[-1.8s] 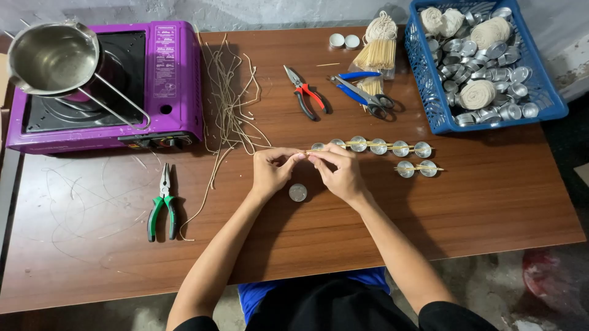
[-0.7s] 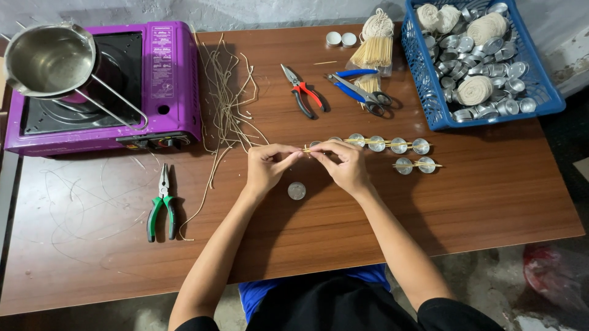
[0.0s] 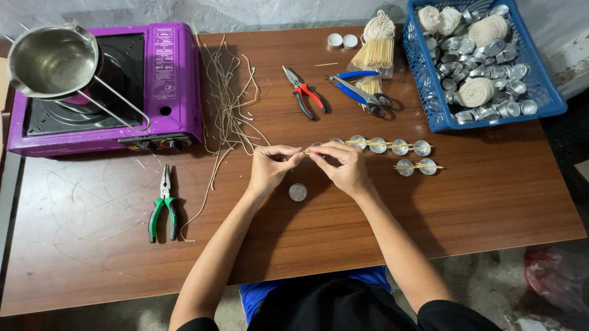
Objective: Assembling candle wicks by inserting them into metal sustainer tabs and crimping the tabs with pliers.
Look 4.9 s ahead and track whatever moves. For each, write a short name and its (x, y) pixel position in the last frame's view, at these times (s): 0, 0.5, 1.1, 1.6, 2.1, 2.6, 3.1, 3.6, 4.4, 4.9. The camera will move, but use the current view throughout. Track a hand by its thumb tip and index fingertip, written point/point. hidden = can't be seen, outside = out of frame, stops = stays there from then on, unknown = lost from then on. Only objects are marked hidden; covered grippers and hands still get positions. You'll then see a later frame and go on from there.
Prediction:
left hand: (306, 156)/(302, 148) (306, 155)/(302, 150) (306, 154)/(302, 149) (300, 154)/(296, 150) (300, 155)/(297, 148) (305, 157)/(303, 151) (308, 153)/(308, 148) (308, 152)/(307, 152) (314, 153)/(314, 152) (308, 152)/(305, 149)
right hand: (311, 154)/(309, 153) (309, 152)/(306, 150) (309, 151)/(306, 148) (318, 148)/(313, 147) (317, 151)/(315, 152) (308, 156)/(306, 148) (307, 152)/(305, 151) (307, 151)/(306, 148) (310, 150)/(307, 150) (313, 152)/(313, 141)

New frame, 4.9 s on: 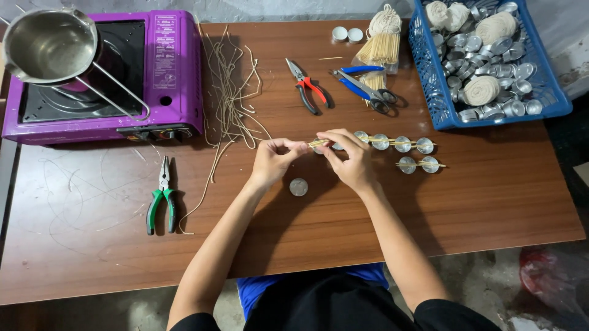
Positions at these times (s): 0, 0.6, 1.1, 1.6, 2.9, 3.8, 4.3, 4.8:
pair of toothpicks with wick: (317, 143) (306, 157) (300, 178) (304, 184) (308, 143) (306, 154) (301, 151) (304, 158)
left hand: (311, 146)/(309, 143) (300, 160)/(301, 156) (288, 177)/(289, 175) (294, 193)/(292, 183) (303, 148)/(299, 134) (303, 158)/(306, 154) (302, 156)/(296, 146) (302, 161)/(302, 155)
right hand: (317, 145)/(318, 134) (310, 155)/(309, 154) (311, 181)/(308, 179) (316, 184)/(313, 183) (312, 146)/(309, 140) (307, 156)/(303, 148) (308, 154)/(305, 148) (307, 158)/(305, 154)

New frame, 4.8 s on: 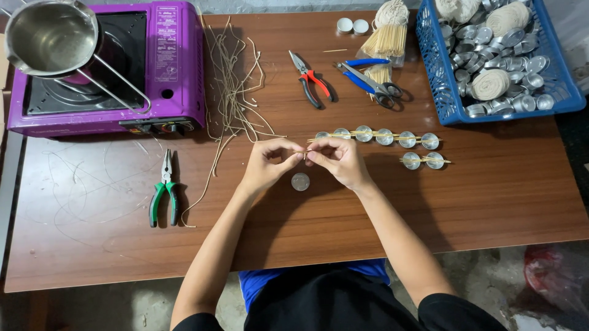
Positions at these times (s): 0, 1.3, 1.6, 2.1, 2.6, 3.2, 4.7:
left hand: (303, 156)/(303, 149) (296, 159)/(296, 164) (305, 163)/(304, 158) (307, 152)/(302, 143) (307, 152)/(301, 140) (309, 154)/(299, 140) (304, 153)/(297, 143)

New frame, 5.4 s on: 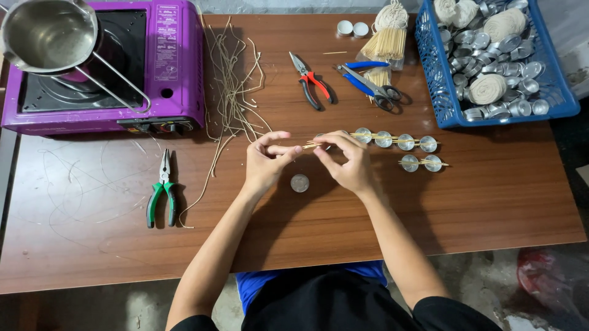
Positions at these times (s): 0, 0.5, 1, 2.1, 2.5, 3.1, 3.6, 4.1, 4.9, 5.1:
pair of toothpicks with wick: (311, 145) (311, 149) (311, 150) (289, 85) (297, 78) (296, 85) (298, 87) stops
red and black needle-nose pliers: (307, 76) (307, 76) (307, 76) (309, 78) (324, 99) (320, 118) (323, 116) (326, 119) (320, 118) (320, 119)
left hand: (302, 150)/(292, 136) (303, 152)/(293, 137) (304, 151)/(290, 139) (282, 91)/(280, 89) (292, 84)/(290, 85) (290, 89)/(290, 91) stops
right hand: (313, 147)/(314, 140) (317, 145)/(315, 143) (319, 145)/(314, 144) (306, 91)/(319, 86) (331, 113)/(332, 114) (328, 137)/(333, 139) (326, 136)/(333, 138) (327, 131)/(331, 136) (321, 130)/(327, 137) (321, 130)/(326, 136)

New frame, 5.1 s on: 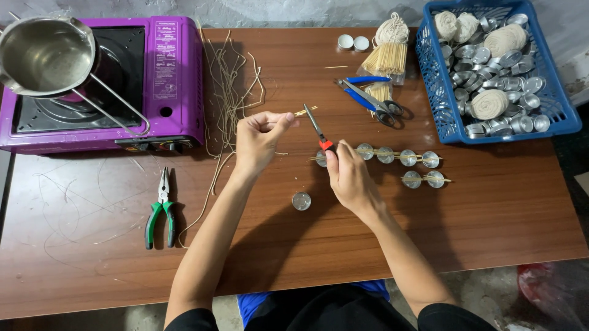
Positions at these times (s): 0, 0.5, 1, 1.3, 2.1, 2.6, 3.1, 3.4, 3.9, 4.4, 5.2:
pair of toothpicks with wick: (303, 112) (304, 111) (305, 112) (305, 112) (307, 113) (309, 114) (309, 115) (308, 116) (308, 117) (307, 117) (300, 131)
red and black needle-nose pliers: (326, 144) (325, 144) (325, 144) (324, 144) (326, 147) (332, 144) (329, 147) (326, 148) (326, 148) (324, 148) (314, 99)
left hand: (294, 115)/(294, 117) (293, 115)/(294, 116) (295, 115)/(295, 117) (294, 115)/(294, 118) (295, 116)/(296, 119) (304, 127)/(297, 112) (293, 125)/(302, 118) (295, 123)/(297, 118) (296, 124)/(296, 118) (297, 122)/(295, 117) (289, 135)/(290, 132)
right hand: (326, 153)/(330, 158) (326, 154)/(331, 157) (328, 155)/(333, 154) (326, 155)/(328, 154) (328, 158)/(330, 156) (331, 154)/(334, 154) (330, 156)/(329, 161) (331, 155)/(328, 162) (330, 155)/(328, 163) (328, 156)/(328, 163) (312, 108)/(326, 104)

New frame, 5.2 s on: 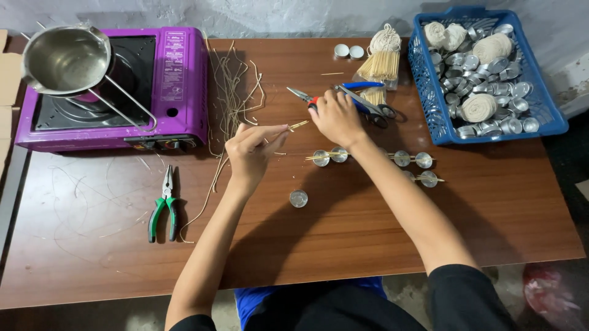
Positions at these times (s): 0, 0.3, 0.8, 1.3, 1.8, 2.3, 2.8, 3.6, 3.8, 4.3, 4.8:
pair of toothpicks with wick: (296, 126) (297, 130) (306, 163) (304, 183) (299, 192) (300, 196) (299, 197) (300, 196) (300, 197) (340, 186) (380, 176)
aluminum tealight cup: (298, 199) (298, 199) (298, 199) (298, 199) (298, 199) (298, 199) (298, 199) (300, 197) (300, 198) (342, 186) (379, 178)
left hand: (286, 130)/(287, 127) (289, 136)/(289, 131) (299, 167)/(299, 160) (303, 186)/(302, 180) (297, 198)/(296, 188) (294, 199)/(293, 195) (293, 201)/(292, 195) (288, 207)/(282, 192) (290, 208)/(279, 194) (290, 209)/(280, 193) (293, 208)/(286, 194)
right hand: (310, 111)/(323, 106) (306, 120)/(320, 108) (310, 165)/(307, 160) (307, 183)/(304, 183) (305, 192)/(301, 190) (311, 194)/(306, 194) (311, 195)/(308, 195) (303, 208)/(300, 183) (302, 207)/(301, 184) (340, 195)/(341, 178) (380, 186)/(382, 169)

